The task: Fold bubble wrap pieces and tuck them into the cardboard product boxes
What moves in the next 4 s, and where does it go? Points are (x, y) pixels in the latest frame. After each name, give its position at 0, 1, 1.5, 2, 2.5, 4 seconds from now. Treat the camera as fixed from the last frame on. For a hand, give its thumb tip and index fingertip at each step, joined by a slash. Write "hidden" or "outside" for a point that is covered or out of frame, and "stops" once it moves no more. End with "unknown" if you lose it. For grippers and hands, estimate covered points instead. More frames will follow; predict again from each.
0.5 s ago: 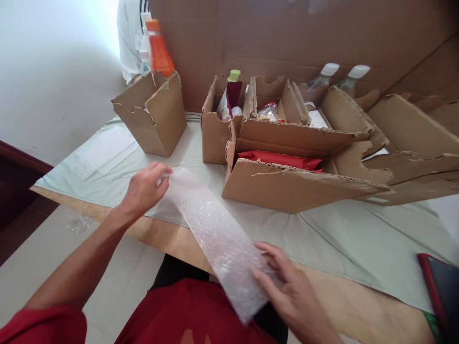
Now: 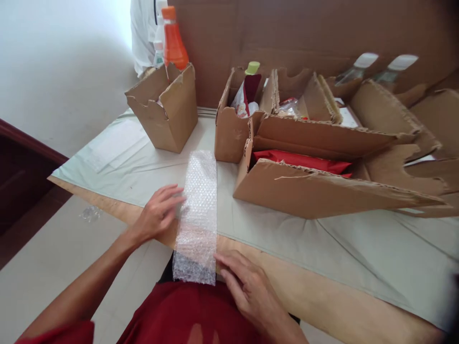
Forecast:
long bubble wrap strip: (198, 216) (193, 209) (193, 207) (193, 207) (192, 209) (192, 213)
left hand: (172, 205)/(188, 200) (174, 239)/(178, 228) (179, 247)/(179, 224) (179, 237)/(184, 224) (180, 237)/(186, 226) (180, 218)/(181, 205)
right hand: (229, 269)/(211, 257) (215, 246)/(212, 232) (208, 250)/(195, 246) (210, 248)/(202, 241) (209, 245)/(202, 234) (207, 230)/(201, 219)

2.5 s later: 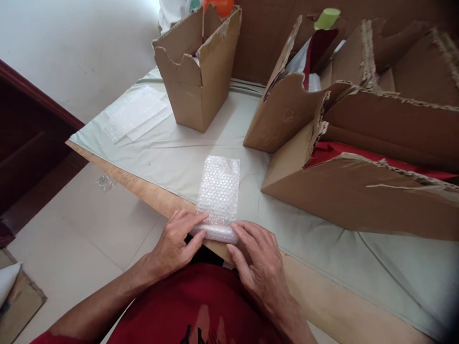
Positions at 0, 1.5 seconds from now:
left hand: (202, 228)/(210, 218) (204, 208)/(206, 194)
right hand: (235, 243)/(229, 230) (232, 225)/(228, 213)

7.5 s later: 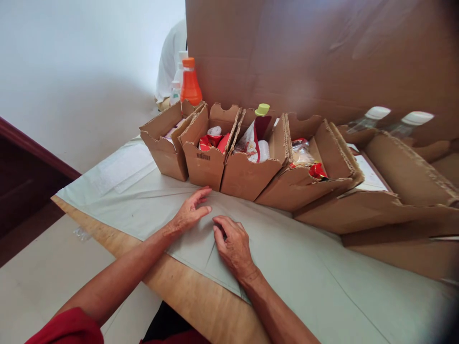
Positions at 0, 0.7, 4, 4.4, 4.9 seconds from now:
cardboard box with white and purple packs: (166, 141) (168, 146) (336, 243) stops
short bubble wrap sheet: hidden hidden (212, 259) outside (263, 307)
left hand: (211, 207)/(213, 192) (155, 154)/(157, 156) (199, 302)/(207, 315) (210, 322)/(237, 336) (222, 255)/(236, 242)

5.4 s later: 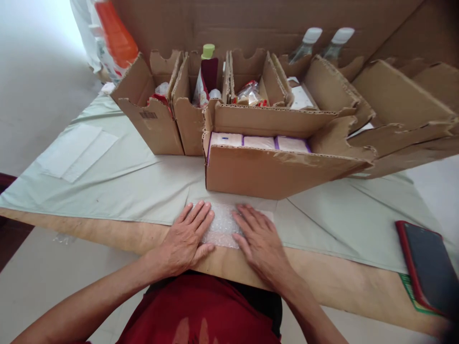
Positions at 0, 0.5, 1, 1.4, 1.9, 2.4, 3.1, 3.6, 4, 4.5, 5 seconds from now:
short bubble wrap sheet: (226, 223) (229, 222) (238, 210) (235, 218) (230, 215) (230, 215) (236, 225) (309, 120) (263, 137) (260, 146) (110, 93)
left hand: (213, 242)/(215, 214) (194, 212)/(201, 203) (192, 209)/(200, 216) (192, 228)/(208, 222) (206, 227)/(215, 209) (195, 211)/(196, 201) (200, 223)/(213, 217) (213, 150)/(239, 108) (222, 125)/(212, 133) (219, 146)/(221, 149) (193, 177)/(186, 149)
right hand: (236, 230)/(231, 213) (265, 218)/(259, 208) (295, 233)/(287, 231) (265, 243)/(259, 232) (242, 235)/(237, 215) (267, 220)/(268, 212) (267, 241)/(256, 235) unknown

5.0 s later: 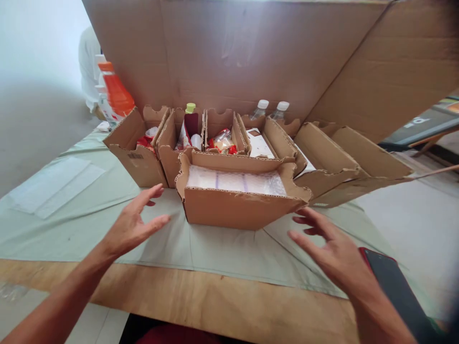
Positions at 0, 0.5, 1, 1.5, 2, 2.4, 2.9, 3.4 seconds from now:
cardboard box with white and purple packs: (237, 195) (231, 214) (264, 233) (71, 229) (43, 224) (70, 182) (93, 145) (93, 145)
left hand: (169, 212)/(165, 185) (188, 238)/(179, 206) (192, 244)/(177, 190) (62, 280)/(37, 252) (66, 260)/outside unknown
right hand: (290, 225)/(294, 208) (249, 239)/(254, 227) unknown

